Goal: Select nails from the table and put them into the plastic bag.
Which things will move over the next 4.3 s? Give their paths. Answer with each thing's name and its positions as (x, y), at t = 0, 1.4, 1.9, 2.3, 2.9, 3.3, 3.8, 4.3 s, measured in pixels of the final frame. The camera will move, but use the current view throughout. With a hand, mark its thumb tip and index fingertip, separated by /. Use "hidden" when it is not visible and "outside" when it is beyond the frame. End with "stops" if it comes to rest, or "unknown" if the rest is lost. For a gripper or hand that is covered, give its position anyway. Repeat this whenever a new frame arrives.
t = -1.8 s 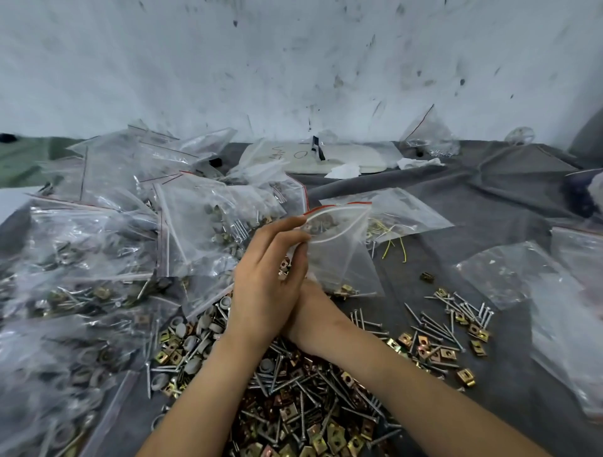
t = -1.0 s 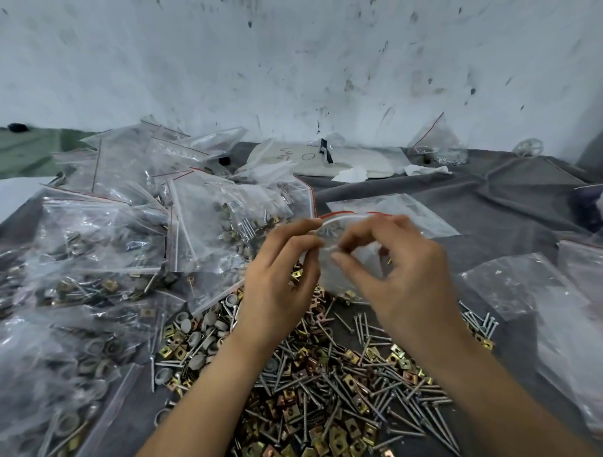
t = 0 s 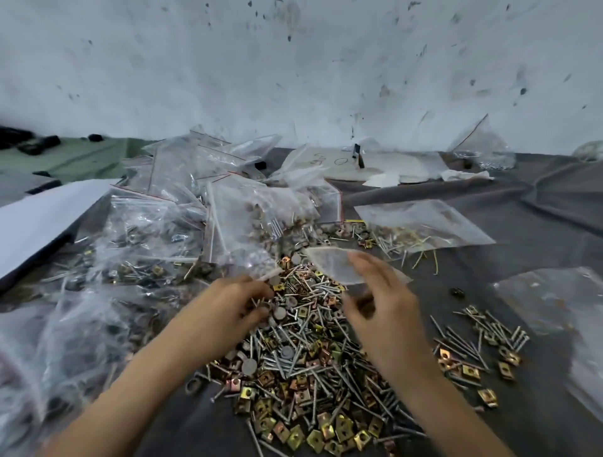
clear zip bag with red seal: (352, 266) (359, 280) (364, 280) (361, 280) (368, 281) (361, 281) stops
left hand: (274, 305)/(282, 291) (301, 303)/(300, 294) (322, 291)/(323, 273) (288, 315)/(300, 297) (341, 288)/(332, 281) (266, 287)/(270, 273) (258, 290)/(263, 280) (257, 291)/(267, 253)
right hand: (341, 295)/(344, 256) (345, 314)/(337, 283) stops

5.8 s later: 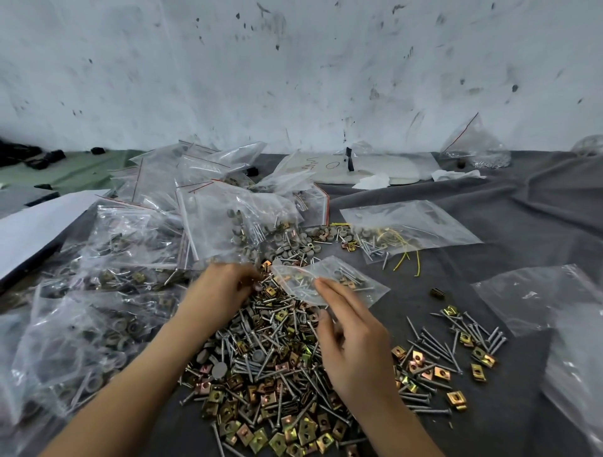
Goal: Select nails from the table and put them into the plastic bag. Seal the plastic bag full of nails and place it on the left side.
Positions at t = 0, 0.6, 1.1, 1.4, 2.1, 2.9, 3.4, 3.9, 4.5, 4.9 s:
clear zip bag with red seal: (332, 282) (331, 282) (339, 282) (334, 279) (359, 306) (359, 316) (352, 325) (357, 329) (342, 313) (254, 173)
clear zip bag: (529, 298) (529, 298) (529, 298) (529, 298) (529, 298) (529, 298) (529, 298) (529, 298) (529, 298) (562, 296)
left hand: (251, 285)/(264, 271) (267, 295)/(263, 290) (310, 283)/(302, 275) (298, 275)/(305, 269) (342, 286)/(360, 206) (354, 297)/(349, 296) (346, 310)/(343, 313) (330, 312)/(320, 326) (329, 293)/(317, 307) (222, 140)/(222, 135)
right hand: (320, 309)/(314, 279) (321, 311)/(314, 279) (322, 309)/(319, 276) (353, 289)/(349, 270) (348, 292)/(349, 290) (353, 301)/(363, 305) (357, 314)/(385, 333) (378, 319)/(417, 342) (448, 290)/(455, 292) (494, 311)/(509, 292)

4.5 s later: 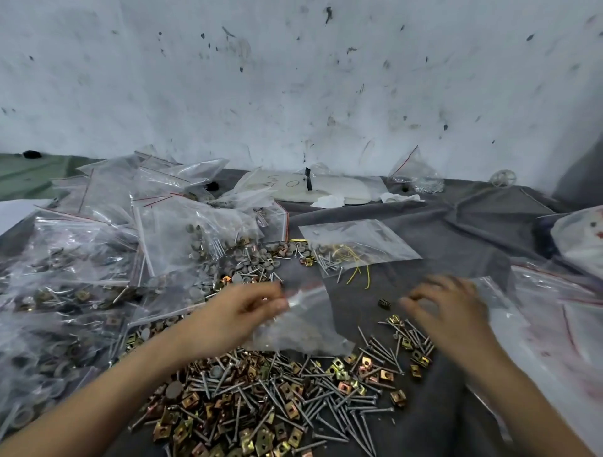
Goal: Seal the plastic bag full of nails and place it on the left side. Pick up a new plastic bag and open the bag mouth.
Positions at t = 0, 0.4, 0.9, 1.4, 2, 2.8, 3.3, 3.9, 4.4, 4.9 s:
clear zip bag with red seal: (300, 325) (216, 190) (172, 213) stops
clear zip bag: (490, 300) (480, 302) (287, 252) (262, 271) (254, 301) (234, 341) (244, 374) (247, 359) (258, 359) (266, 366)
left hand: (287, 305)/(276, 319) (185, 156)/(185, 152) (276, 281)/(289, 286) (248, 285)/(240, 277) (234, 278)/(233, 274) (230, 291)/(233, 293) (264, 325)/(267, 331) (256, 303)/(255, 313) (261, 304)/(261, 313) (272, 323)/(275, 325)
right hand: (392, 300)/(398, 302) (430, 317)/(441, 301) (332, 246)/(307, 242) (316, 285)/(304, 284) (312, 298)/(312, 277) (312, 294)/(305, 276) (276, 308)/(271, 311) (287, 334)/(289, 332) (283, 346)/(285, 339) (312, 283)/(317, 279)

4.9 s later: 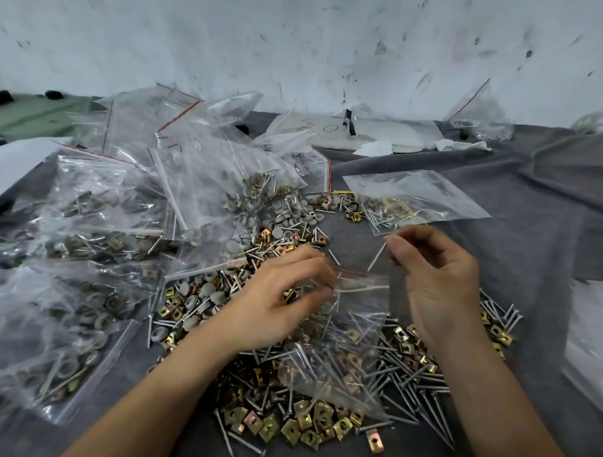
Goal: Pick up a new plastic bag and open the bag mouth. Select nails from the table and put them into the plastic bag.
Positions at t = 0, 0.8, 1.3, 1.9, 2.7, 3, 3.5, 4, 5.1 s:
clear zip bag: (337, 344) (332, 311) (325, 298) (344, 309) (340, 279) (341, 283) (333, 278) (339, 279) (346, 279)
left hand: (329, 286)/(331, 288) (313, 255)/(316, 260) (302, 249)/(305, 253) (313, 254)/(318, 257) (296, 241)/(309, 238) (297, 243)/(311, 239) (289, 238)/(303, 235) (292, 238)/(303, 235) (305, 247)/(315, 244)
right hand: (382, 241)/(390, 236) (359, 262)/(351, 263) (338, 351)/(327, 333) (312, 234)/(318, 238) (368, 189)/(373, 182) (305, 217)/(304, 215) (353, 319)/(358, 313) (370, 307)/(374, 305) (332, 228)/(329, 223)

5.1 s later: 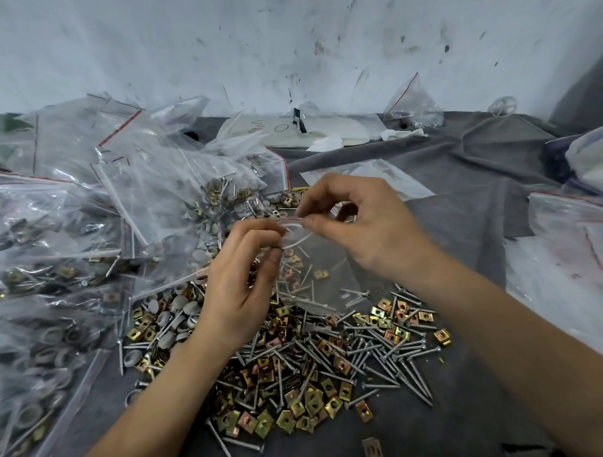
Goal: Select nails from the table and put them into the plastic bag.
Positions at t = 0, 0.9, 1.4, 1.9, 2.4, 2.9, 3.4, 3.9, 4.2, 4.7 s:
clear zip bag: (318, 267) (316, 267) (314, 264) (314, 264) (313, 264) (313, 264) (312, 264) (304, 259) (302, 257) (316, 255)
left hand: (275, 243)/(284, 239) (272, 241)/(277, 239) (269, 241)/(276, 240) (273, 243)/(279, 243) (274, 244)/(281, 243) (276, 244)/(280, 242) (269, 239)/(275, 238) (264, 239)/(272, 239) (267, 240)/(272, 220) (301, 256)/(296, 256)
right hand: (298, 221)/(295, 216) (304, 204)/(307, 198) (346, 252)/(337, 246) (336, 213)/(336, 208) (332, 202)/(317, 200) (344, 200)/(340, 195) (333, 177)/(313, 171) (320, 275)/(319, 266) (343, 216)/(346, 209) (297, 265)/(291, 258)

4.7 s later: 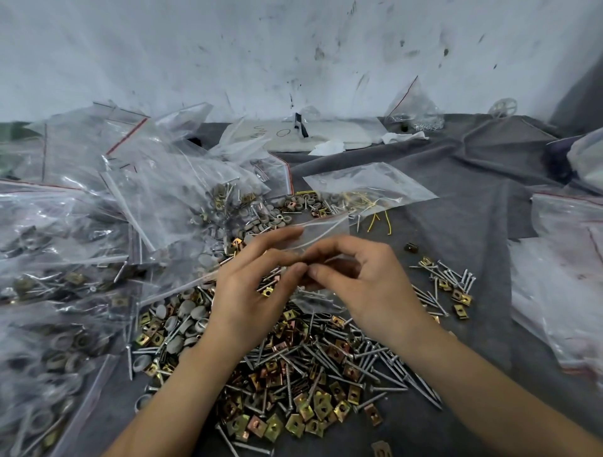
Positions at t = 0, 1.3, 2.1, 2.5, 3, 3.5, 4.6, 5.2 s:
clear zip bag: (322, 259) (332, 272) (329, 272) (326, 273) (296, 256) (298, 258) (298, 258) (307, 263)
brass square clip nut: hidden (309, 270) (315, 222) (313, 242) hidden hidden hidden hidden
left hand: (307, 260)/(302, 260) (308, 267)/(308, 266) (297, 255)/(302, 237) (292, 253)/(298, 246) (252, 233)/(257, 225) (269, 240)/(263, 228) (263, 237)/(269, 234) (275, 242)/(280, 237)
right hand: (304, 269)/(298, 262) (320, 223)/(316, 217) (316, 219)/(316, 215) (310, 234)/(312, 230) (328, 313)/(329, 309) (329, 311)/(335, 298) (318, 307)/(318, 303) (312, 231)/(309, 231)

